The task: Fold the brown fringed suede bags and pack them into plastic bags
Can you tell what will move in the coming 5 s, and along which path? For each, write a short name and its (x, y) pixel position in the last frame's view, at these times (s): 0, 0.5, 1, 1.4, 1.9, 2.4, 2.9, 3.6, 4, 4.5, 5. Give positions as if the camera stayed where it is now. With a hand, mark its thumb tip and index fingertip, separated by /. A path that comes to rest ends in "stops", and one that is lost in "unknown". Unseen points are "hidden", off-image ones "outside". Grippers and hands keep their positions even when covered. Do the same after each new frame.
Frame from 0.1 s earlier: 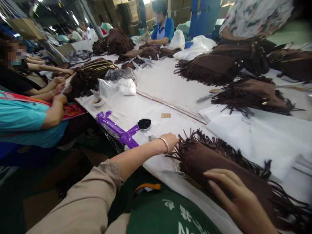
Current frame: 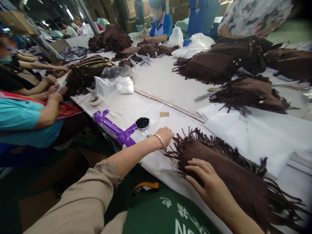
brown fringed suede bag: (227, 172) (224, 178) (227, 183) (231, 193) (230, 196) (239, 192) (235, 183) (235, 180) (234, 181) (215, 176) (223, 181)
left hand: (172, 143)/(173, 141) (173, 146)/(173, 145) (152, 156)/(153, 150) (164, 194)/(159, 194) (167, 179)/(170, 186) (201, 187)/(208, 203) (181, 166)/(181, 166) (185, 152)/(191, 162) (194, 156)/(199, 160) (178, 139)/(182, 138) (203, 172)/(210, 161)
right hand: (190, 179)/(187, 171) (189, 187)/(182, 178) (187, 188)/(183, 183) (194, 190)/(195, 187) (184, 196)/(182, 190) (198, 182)/(191, 171) (201, 185)/(196, 166) (204, 172)/(199, 157) (207, 176)/(199, 161) (186, 186)/(180, 167) (255, 224)/(240, 209)

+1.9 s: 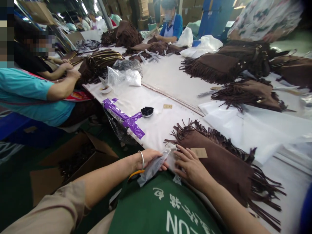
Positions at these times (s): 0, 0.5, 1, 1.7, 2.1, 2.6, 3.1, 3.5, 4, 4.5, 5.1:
brown fringed suede bag: (217, 168) (225, 166) (223, 160) (223, 158) (222, 158) (206, 155) (213, 161) (207, 157) (217, 157) (216, 159) (222, 159)
left hand: (166, 154)/(167, 161) (194, 164)/(198, 177) (179, 145)/(179, 148) (183, 135)/(188, 145) (191, 140)/(195, 143) (179, 124)/(182, 125) (197, 153)/(205, 145) (216, 193)/(236, 188) (250, 196)/(269, 183) (227, 193)/(248, 197) (235, 186)/(249, 190)
right hand: (178, 168)/(177, 164) (191, 157)/(187, 150) (194, 164)/(191, 146) (198, 154)/(195, 141) (200, 154)/(195, 143) (181, 163)/(177, 147) (235, 193)/(225, 183) (261, 223)/(234, 207) (275, 220)/(274, 212) (269, 216)/(243, 193) (272, 182)/(266, 166)

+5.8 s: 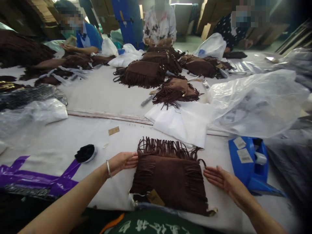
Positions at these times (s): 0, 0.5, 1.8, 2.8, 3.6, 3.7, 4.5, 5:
brown fringed suede bag: (168, 180) (166, 172) (167, 183) (171, 185) (168, 176) (168, 173) (180, 162) (180, 162)
left hand: (136, 153)/(140, 155) (162, 141)/(165, 150) (148, 164)/(154, 159) (127, 184)/(132, 179) (99, 143)/(99, 141) (125, 135)/(128, 130) (183, 123)/(178, 119) (179, 124)/(177, 126)
right hand: (216, 166)/(206, 167) (182, 142)/(175, 148) (177, 170)/(171, 159) (153, 191)/(153, 187) (145, 192)/(138, 173) (144, 191)/(138, 171) (188, 123)/(185, 125) (181, 136)/(177, 120)

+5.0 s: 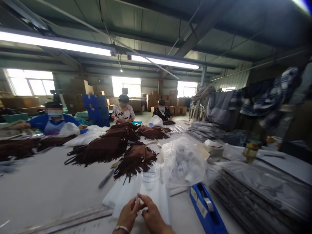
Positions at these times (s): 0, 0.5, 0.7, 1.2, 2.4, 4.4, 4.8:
clear plastic packing bag: (144, 192) (145, 193) (146, 194) (140, 204) (145, 231) outside outside
left hand: (140, 201)/(141, 204) (138, 202)/(135, 209) (134, 206)/(131, 223) (109, 227)/(122, 206) outside outside outside
right hand: (146, 217)/(138, 196) (137, 211)/(138, 207) (152, 197)/(151, 199) (147, 226)/(142, 214) outside outside/(181, 228) outside

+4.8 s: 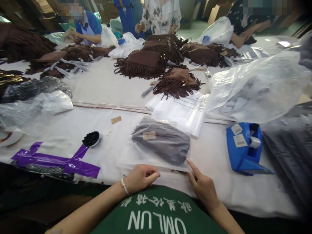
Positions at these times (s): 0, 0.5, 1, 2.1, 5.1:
clear plastic packing bag: (157, 148) (158, 148) (159, 152) (162, 147) (164, 141)
right hand: (189, 174)/(188, 161) (192, 181)/(189, 166) (191, 188)/(188, 173) (166, 166)/(158, 159) unknown

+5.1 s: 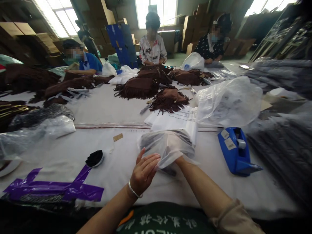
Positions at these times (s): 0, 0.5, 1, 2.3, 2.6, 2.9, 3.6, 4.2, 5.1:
brown fringed suede bag: (165, 148) (166, 146) hidden (168, 152) (169, 162) (172, 162) stops
clear plastic packing bag: (166, 150) (168, 159) (166, 161) (168, 156) (168, 166) (172, 166) stops
left hand: (156, 169)/(162, 163) (141, 187)/(153, 176) (134, 189)/(149, 176) (137, 174)/(141, 171) (137, 165)/(136, 168) (160, 167)/(157, 163) (165, 161)/(162, 162) (165, 162)/(162, 162) (163, 162)/(160, 164)

